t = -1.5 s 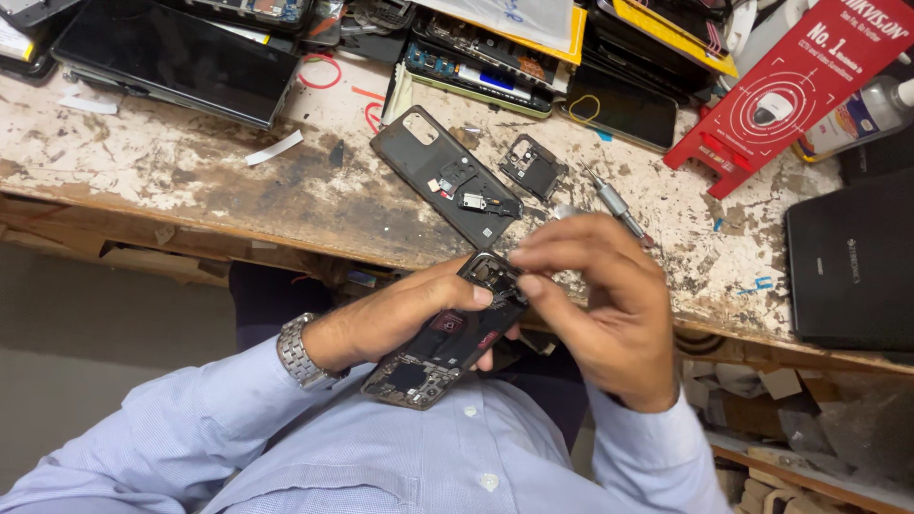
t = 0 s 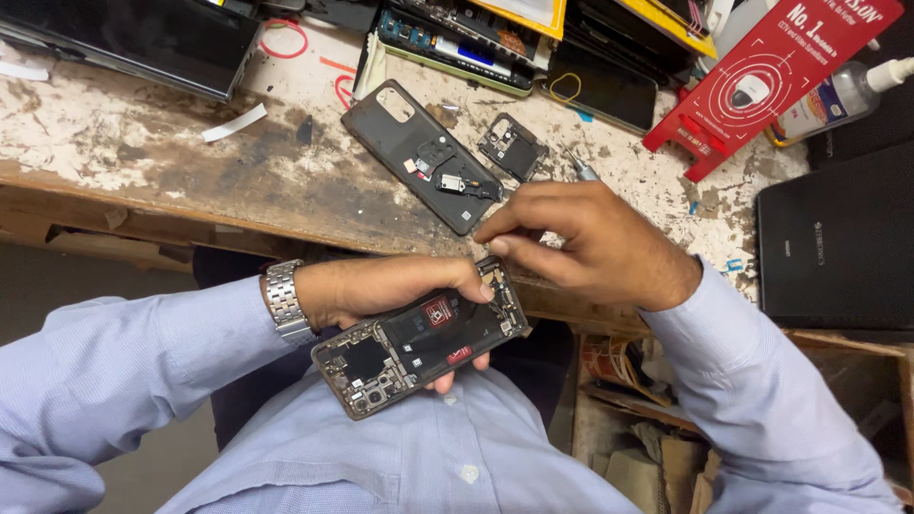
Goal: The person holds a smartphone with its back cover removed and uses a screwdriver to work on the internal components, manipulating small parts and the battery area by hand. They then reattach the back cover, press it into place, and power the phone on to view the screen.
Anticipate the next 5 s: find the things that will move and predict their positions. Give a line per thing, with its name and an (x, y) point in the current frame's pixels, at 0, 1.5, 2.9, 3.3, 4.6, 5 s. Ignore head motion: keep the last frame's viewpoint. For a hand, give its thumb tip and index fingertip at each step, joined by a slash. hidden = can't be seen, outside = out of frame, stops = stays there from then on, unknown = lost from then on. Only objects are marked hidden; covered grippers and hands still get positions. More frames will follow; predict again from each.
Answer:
opened smartphone with exposed internals: (421, 340) (424, 109) (414, 82) (367, 98) (412, 103) (459, 113)
yellow Meetoo card package: hidden hidden (548, 95) (551, 100) (514, 116) (514, 116)
left hand: (480, 291)/(484, 353) (452, 126)/(428, 55) (422, 84)/(423, 27) (354, 60)/(395, 36) (441, 154)/(416, 78) (434, 180)/(398, 52)
right hand: (496, 251)/(481, 234) (456, 207)/(453, 150) (562, 125)/(558, 86) (544, 142)/(539, 107) unknown

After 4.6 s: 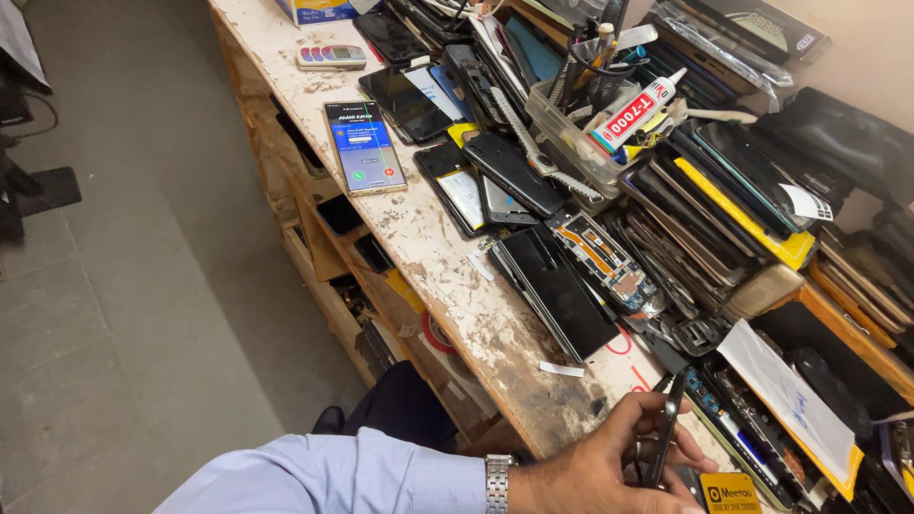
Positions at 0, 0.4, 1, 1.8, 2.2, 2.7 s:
opened smartphone with exposed internals: (667, 435) (678, 457) (695, 455) (666, 465) (664, 450) (669, 467)
smartphone with lit call screen: (364, 146) (364, 146) (364, 146) (350, 146) (368, 116) (486, 190)
left hand: (679, 501)/(675, 417) outside/(685, 400) (426, 193)/(355, 132) (393, 186)/(316, 127) (435, 189)/(342, 106) (499, 271)/(478, 162)

